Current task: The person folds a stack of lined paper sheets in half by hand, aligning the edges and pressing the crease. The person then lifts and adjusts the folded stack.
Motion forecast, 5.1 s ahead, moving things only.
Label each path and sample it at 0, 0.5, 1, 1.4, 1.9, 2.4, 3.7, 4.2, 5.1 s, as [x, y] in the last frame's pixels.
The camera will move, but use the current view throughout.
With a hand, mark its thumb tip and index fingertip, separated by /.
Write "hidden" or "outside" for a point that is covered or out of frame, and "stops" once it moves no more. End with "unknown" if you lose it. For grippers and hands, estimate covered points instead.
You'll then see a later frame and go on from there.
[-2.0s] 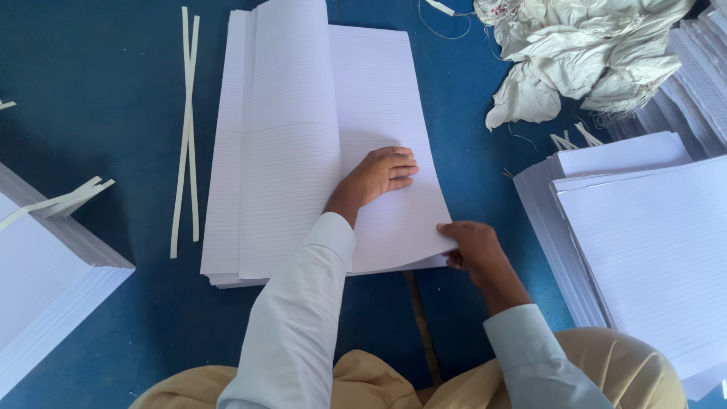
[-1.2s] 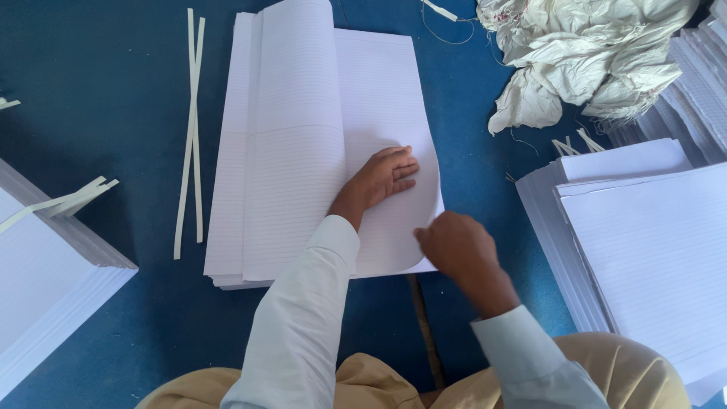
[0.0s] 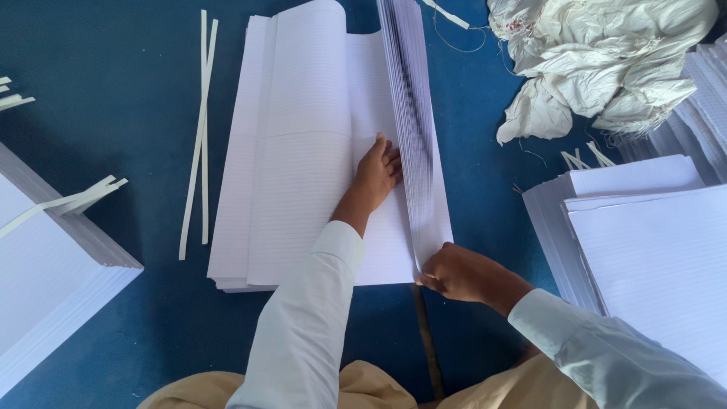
left hand: [380, 135]/[392, 143] [373, 132]/[389, 142] [403, 136]/[402, 141] [404, 142]/[393, 140] [403, 157]/[376, 117] [409, 143]/[408, 142] [414, 149]/[409, 141] [410, 150]/[409, 140] [418, 152]/[410, 139]

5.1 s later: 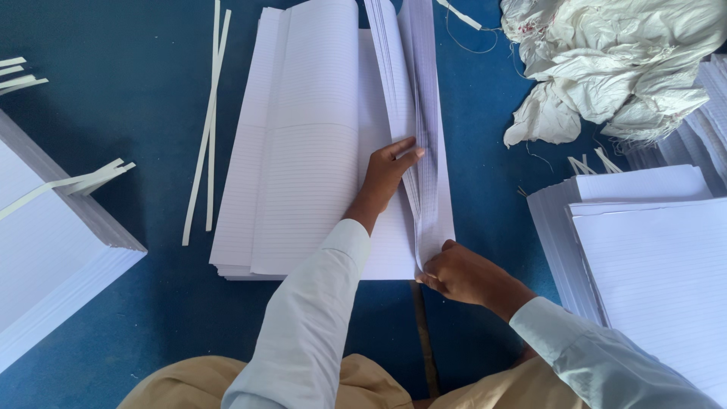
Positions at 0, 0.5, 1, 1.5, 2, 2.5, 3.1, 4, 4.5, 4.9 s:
left hand: [424, 152]/[417, 139] [417, 153]/[413, 141] [409, 157]/[407, 128] [408, 158]/[416, 145] [408, 156]/[417, 144] [409, 154]/[417, 141] [422, 151]/[419, 141] stops

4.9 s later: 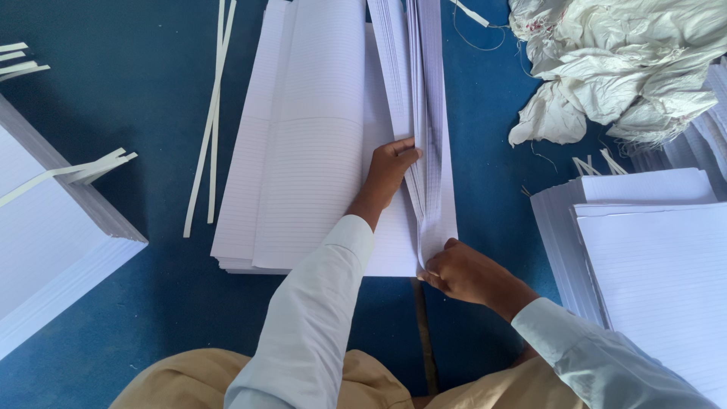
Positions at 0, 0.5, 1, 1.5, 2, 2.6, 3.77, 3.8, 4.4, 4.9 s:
left hand: [420, 152]/[418, 142] [417, 162]/[421, 138] [429, 151]/[422, 140] [423, 151]/[421, 141] [418, 152]/[425, 139] [426, 154]/[421, 140] [431, 155]/[422, 140] [431, 156]/[423, 140] [423, 156]/[423, 155] [422, 156]/[422, 158]

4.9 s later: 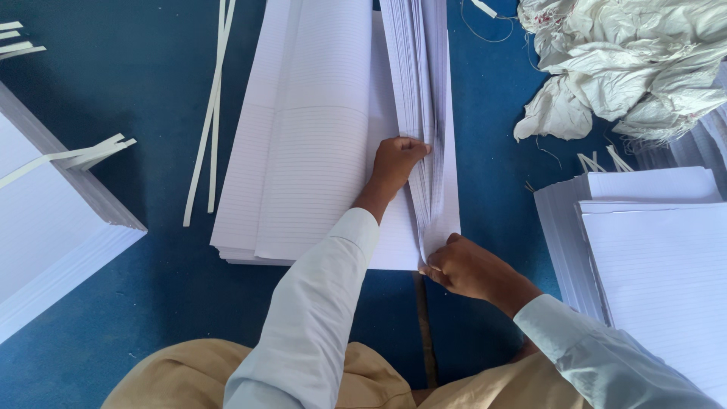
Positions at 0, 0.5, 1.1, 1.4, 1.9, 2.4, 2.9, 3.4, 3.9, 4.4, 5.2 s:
left hand: [429, 149]/[428, 151] [429, 149]/[427, 154] [424, 151]/[428, 127] [436, 140]/[428, 132] [434, 147]/[429, 133] [429, 144]/[425, 125] [434, 139]/[430, 127] [435, 146]/[428, 129] [435, 145]/[429, 130] [428, 145]/[427, 129] [441, 144]/[433, 131]

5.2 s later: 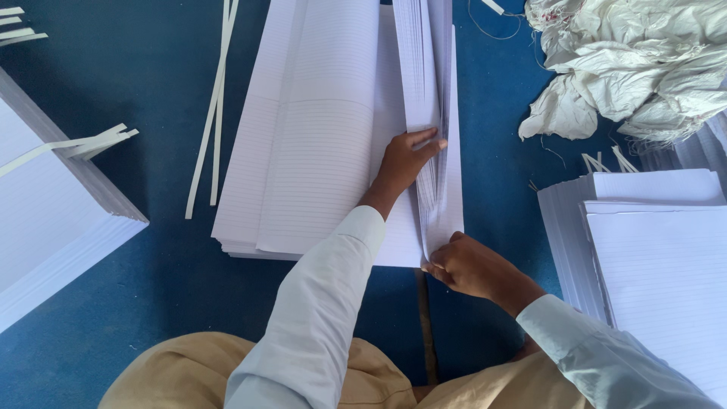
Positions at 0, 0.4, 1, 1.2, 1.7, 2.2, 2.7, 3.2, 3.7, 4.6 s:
left hand: [445, 143]/[437, 130] [442, 144]/[435, 128] [438, 143]/[434, 126] [428, 148]/[435, 122] [444, 142]/[436, 131] [441, 144]/[437, 131] [436, 146]/[433, 133] [429, 151]/[436, 131] [445, 148]/[435, 130] [437, 147]/[433, 120]

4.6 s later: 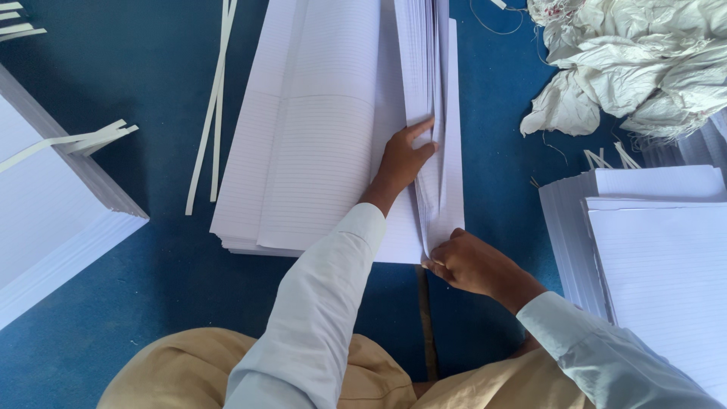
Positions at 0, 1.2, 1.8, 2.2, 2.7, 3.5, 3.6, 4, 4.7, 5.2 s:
sheaf of lined paper sheets: [426, 114] [424, 119] [418, 111] [419, 115] [420, 112] [420, 113] [420, 111] [416, 111] [420, 141] [405, 127]
left hand: [437, 143]/[434, 116] [442, 146]/[438, 131] [432, 151]/[429, 108] [429, 153]/[439, 125] [427, 151]/[434, 125] [426, 151]/[433, 123] [425, 150]/[431, 124] [451, 129]/[435, 84] [326, 164]/[299, 135] [326, 178]/[303, 146]
right hand: [425, 269]/[444, 275] [424, 270]/[443, 275] [425, 269]/[435, 270] [434, 273]/[451, 280] [416, 278]/[464, 255] [439, 231]/[449, 244] [430, 233]/[440, 242] [428, 244]/[456, 209] [456, 229]/[458, 232] [380, 203]/[386, 207]

